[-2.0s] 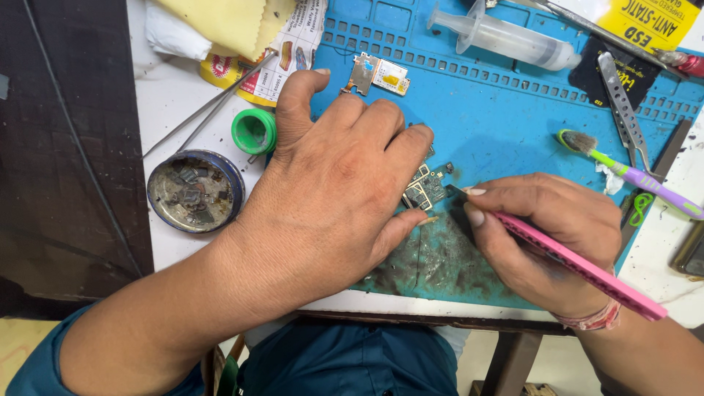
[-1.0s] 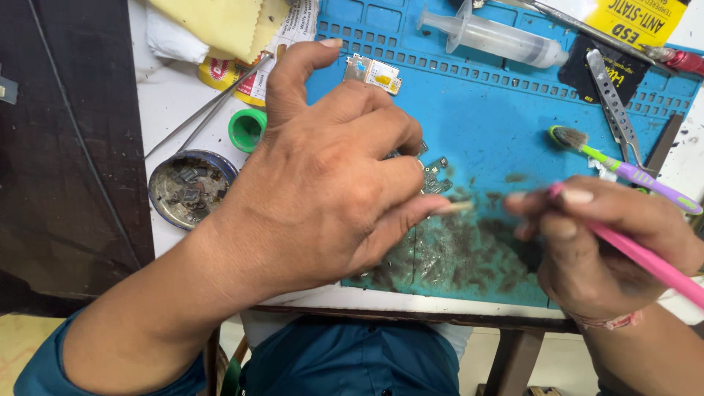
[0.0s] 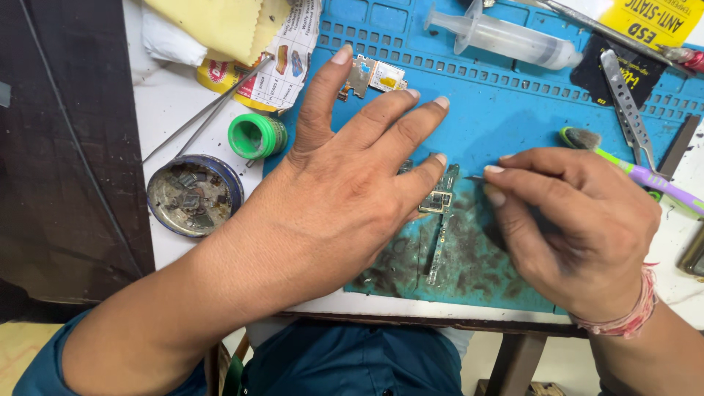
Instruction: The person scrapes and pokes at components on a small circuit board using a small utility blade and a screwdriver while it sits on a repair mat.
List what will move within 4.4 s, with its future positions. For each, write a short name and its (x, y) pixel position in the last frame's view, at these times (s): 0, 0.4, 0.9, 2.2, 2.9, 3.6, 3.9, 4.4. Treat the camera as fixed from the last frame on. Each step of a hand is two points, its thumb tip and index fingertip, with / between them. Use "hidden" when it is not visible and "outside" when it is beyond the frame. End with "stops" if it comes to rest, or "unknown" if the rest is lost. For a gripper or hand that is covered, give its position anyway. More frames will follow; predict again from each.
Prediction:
pink utility knife: (475, 178) (462, 186) (463, 193) (463, 192) (462, 198) (462, 193) stops
left hand: (409, 209)/(432, 159) (424, 221)/(447, 152) (416, 223)/(440, 166) stops
right hand: (496, 184)/(497, 167) (486, 200)/(479, 177) (488, 215)/(481, 188) (489, 209)/(479, 187) (487, 214)/(477, 194) (487, 209)/(480, 186) stops

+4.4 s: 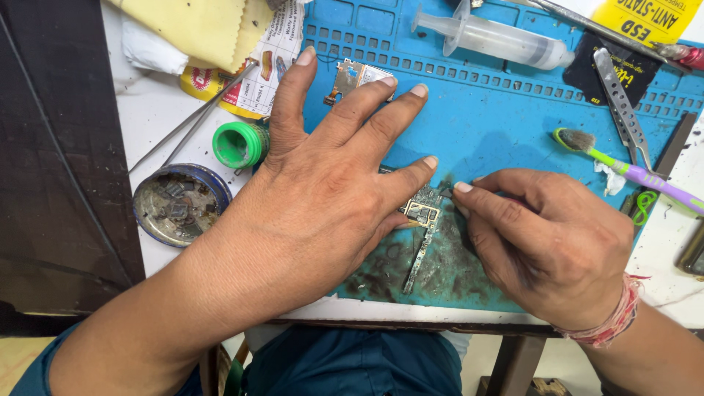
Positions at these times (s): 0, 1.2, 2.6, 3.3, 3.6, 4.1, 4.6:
pink utility knife: (448, 194) (497, 206) (499, 206) (499, 207) (499, 207) (451, 203) (451, 199)
right hand: (474, 210)/(462, 188) (471, 222)/(452, 197) (472, 226)/(454, 200) (469, 221)/(452, 200) (469, 222)/(453, 201) (476, 214)/(466, 197) (477, 215)/(465, 195)

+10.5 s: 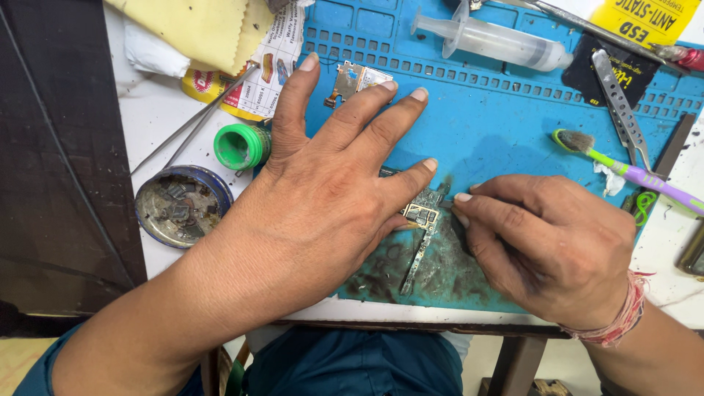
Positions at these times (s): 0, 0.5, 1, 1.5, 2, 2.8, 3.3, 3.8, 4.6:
pink utility knife: (448, 205) (447, 205) (445, 160) (442, 111) (544, 163) stops
small circuit board: (420, 212) (420, 213) (421, 211) (356, 169) (357, 159) (383, 178) (402, 221) (410, 222) (411, 220)
green-handled screwdriver-like tool with cord: hidden hidden hidden hidden hidden (536, 236) (500, 294) (494, 298) (492, 293)
left hand: (398, 226)/(428, 169) (398, 224)/(427, 169) (399, 224)/(430, 168) (356, 193)/(361, 139) (357, 179)/(356, 134) (377, 203)/(379, 156) (393, 249)/(406, 196) (397, 252)/(415, 205) (397, 248)/(413, 202)
right hand: (472, 217)/(463, 199) (474, 217)/(463, 198) (500, 192)/(498, 172) (435, 138)/(461, 145) (656, 56)/(661, 59) (544, 228)/(544, 212) (490, 282)/(503, 268) (477, 296)/(494, 283) (474, 294)/(490, 279)

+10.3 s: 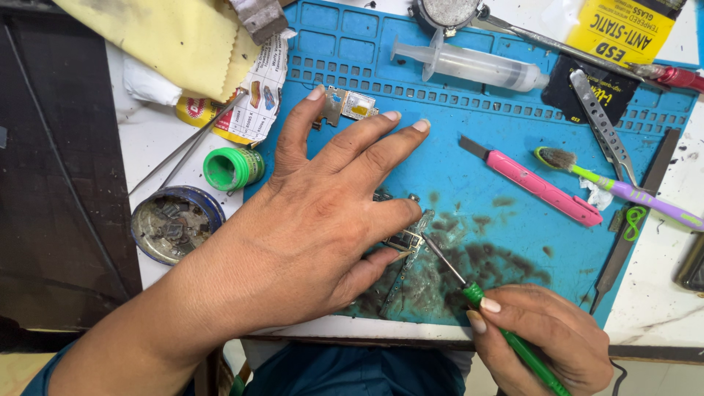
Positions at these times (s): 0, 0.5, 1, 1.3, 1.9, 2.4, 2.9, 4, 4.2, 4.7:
small circuit board: (405, 239) (405, 239) (406, 238) (405, 238) (396, 230) (407, 223) (402, 214) (414, 190) (418, 189) (423, 189)
green-handled screwdriver-like tool with cord: (491, 312) (491, 314) (491, 313) (490, 312) (509, 315) (511, 304) (503, 308) (497, 319) (494, 317) (500, 306)
left hand: (394, 267)/(409, 220) (392, 269)/(409, 221) (392, 265)/(410, 219) (393, 266)/(410, 219) (412, 283)/(382, 179) (405, 274)/(397, 193) (396, 260)/(415, 181) (390, 241)/(413, 166) (389, 226)/(417, 172) (398, 227)/(428, 172)
right hand: (473, 314)/(488, 298) (473, 314)/(488, 299) (474, 314)/(488, 300) (472, 314)/(487, 300) (496, 310)/(513, 299) (501, 300)/(521, 284) (496, 304)/(515, 290) (483, 306)/(498, 293) (482, 304)/(497, 292) (488, 296)/(501, 282)

